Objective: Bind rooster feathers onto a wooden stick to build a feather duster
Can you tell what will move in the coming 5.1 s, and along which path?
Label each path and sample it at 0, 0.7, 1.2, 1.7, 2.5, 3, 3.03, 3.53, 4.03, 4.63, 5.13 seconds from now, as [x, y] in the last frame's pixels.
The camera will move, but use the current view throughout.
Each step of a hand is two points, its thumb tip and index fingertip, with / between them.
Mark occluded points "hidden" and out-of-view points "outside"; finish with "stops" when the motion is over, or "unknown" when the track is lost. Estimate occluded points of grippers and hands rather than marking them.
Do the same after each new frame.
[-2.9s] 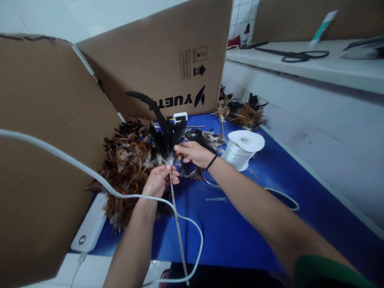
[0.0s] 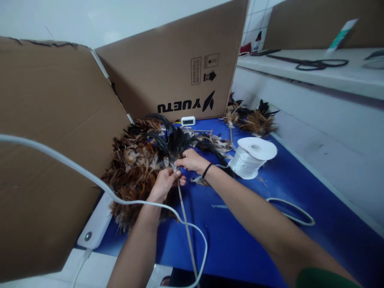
wooden stick with black feathers: [177, 172] [176, 170] [176, 170] [176, 170] [178, 171] [178, 172] [178, 172] [174, 172] [167, 173] [169, 156] [178, 166]
left hand: [183, 171]/[182, 173] [179, 167]/[180, 172] [179, 167]/[181, 172] [178, 167]/[181, 174] [179, 168]/[183, 173] [179, 167]/[183, 172] [178, 167]/[183, 172] [175, 165]/[178, 171] [166, 162]/[167, 166] [172, 147]/[175, 153] [185, 162]/[184, 166]
right hand: [176, 164]/[179, 165] [175, 164]/[178, 165] [173, 165]/[178, 166] [176, 165]/[180, 167] [176, 162]/[177, 166] [176, 164]/[178, 166] [177, 164]/[179, 166] [178, 162]/[177, 168] [195, 191]/[186, 193] outside outside

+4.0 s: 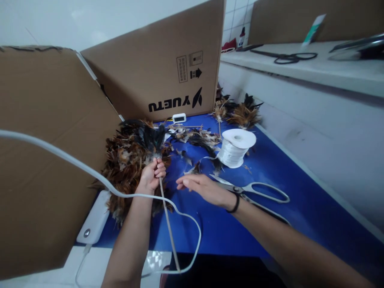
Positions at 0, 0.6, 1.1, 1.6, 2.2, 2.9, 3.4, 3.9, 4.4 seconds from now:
wooden stick with black feathers: [159, 168] [158, 152] [169, 161] [174, 165] [181, 171] [181, 173] [179, 173] [172, 168] [170, 169]
left hand: [157, 158]/[159, 162] [161, 143]/[164, 148] [175, 156]/[174, 160] [175, 168]/[171, 171] [180, 176]/[179, 180] [184, 173]/[185, 184] [184, 173]/[183, 182] [177, 162]/[176, 170] [173, 162]/[174, 167]
right hand: [183, 181]/[176, 184] [183, 274]/[176, 276] outside [189, 259]/[181, 263] [180, 166]/[183, 175] [182, 167]/[185, 173] [181, 168]/[184, 175] [213, 168]/[209, 168] [232, 191]/[224, 182]

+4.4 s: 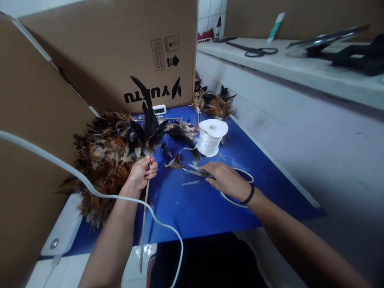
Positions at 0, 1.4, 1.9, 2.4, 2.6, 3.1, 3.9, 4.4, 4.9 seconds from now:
wooden stick with black feathers: [149, 163] [152, 165] [154, 167] [155, 165] [156, 165] [155, 165] [157, 165] [150, 163] [160, 167]
large silver scissors: [221, 179] [225, 173] stops
left hand: [152, 156]/[153, 162] [155, 159]/[155, 165] [157, 161]/[158, 167] [160, 160]/[159, 168] [160, 161]/[161, 168] [161, 161]/[158, 169] [162, 161]/[162, 169] [156, 158]/[154, 165] [165, 164]/[162, 170]
right hand: [208, 179]/[201, 171] [189, 158]/[185, 156] [170, 164]/[165, 166] [164, 164]/[159, 165] [162, 166]/[161, 171] [160, 169]/[158, 169] [164, 167]/[168, 171] [169, 165]/[169, 166] [154, 187]/[155, 188]

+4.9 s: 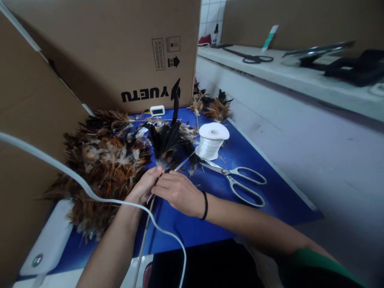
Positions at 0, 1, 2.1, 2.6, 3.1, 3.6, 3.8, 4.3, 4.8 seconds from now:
wooden stick with black feathers: [160, 170] [155, 167] [156, 168] [158, 169] [160, 169] [151, 174] [147, 177] [152, 201] [134, 178]
spool of white ribbon: [211, 141] [213, 138] [218, 145] stops
right hand: [156, 191]/[156, 193] [215, 140]/[215, 118] [169, 170]/[170, 173] [173, 161]/[173, 162] [178, 147]/[179, 149] [189, 133]/[191, 135] [185, 134]/[187, 137] [170, 142]/[171, 142] [175, 156]/[177, 156]

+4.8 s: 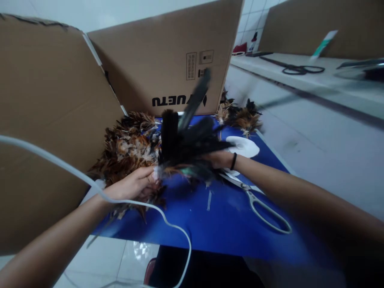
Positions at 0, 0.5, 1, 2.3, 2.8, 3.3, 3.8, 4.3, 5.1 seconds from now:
wooden stick with black feathers: [158, 172] [159, 167] [164, 167] [161, 172] [170, 174] [176, 169] [179, 167] stops
left hand: [160, 176]/[154, 184] [165, 168]/[157, 176] [169, 167]/[164, 176] [167, 172]/[161, 181] [174, 172]/[170, 180] [176, 169]/[177, 176] [177, 175]/[180, 169] [182, 165]/[185, 171] [186, 168]/[185, 173]
right hand: [194, 159]/[197, 161] [179, 192]/[170, 176] [178, 177]/[173, 182] [172, 176]/[173, 181] [179, 176]/[180, 184] [183, 169]/[183, 175] [180, 165]/[188, 174] [181, 166]/[186, 173] [183, 168]/[182, 173]

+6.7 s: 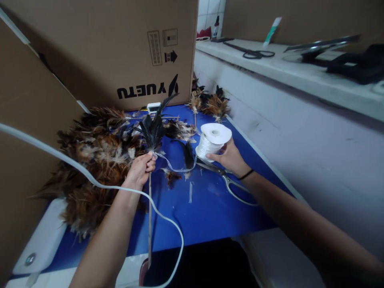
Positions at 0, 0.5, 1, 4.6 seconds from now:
spool of white ribbon: [212, 142] [212, 130] stops
right hand: [207, 155]/[218, 137] [207, 142]/[217, 128] [187, 166]/[182, 165] [102, 144]/[93, 144]

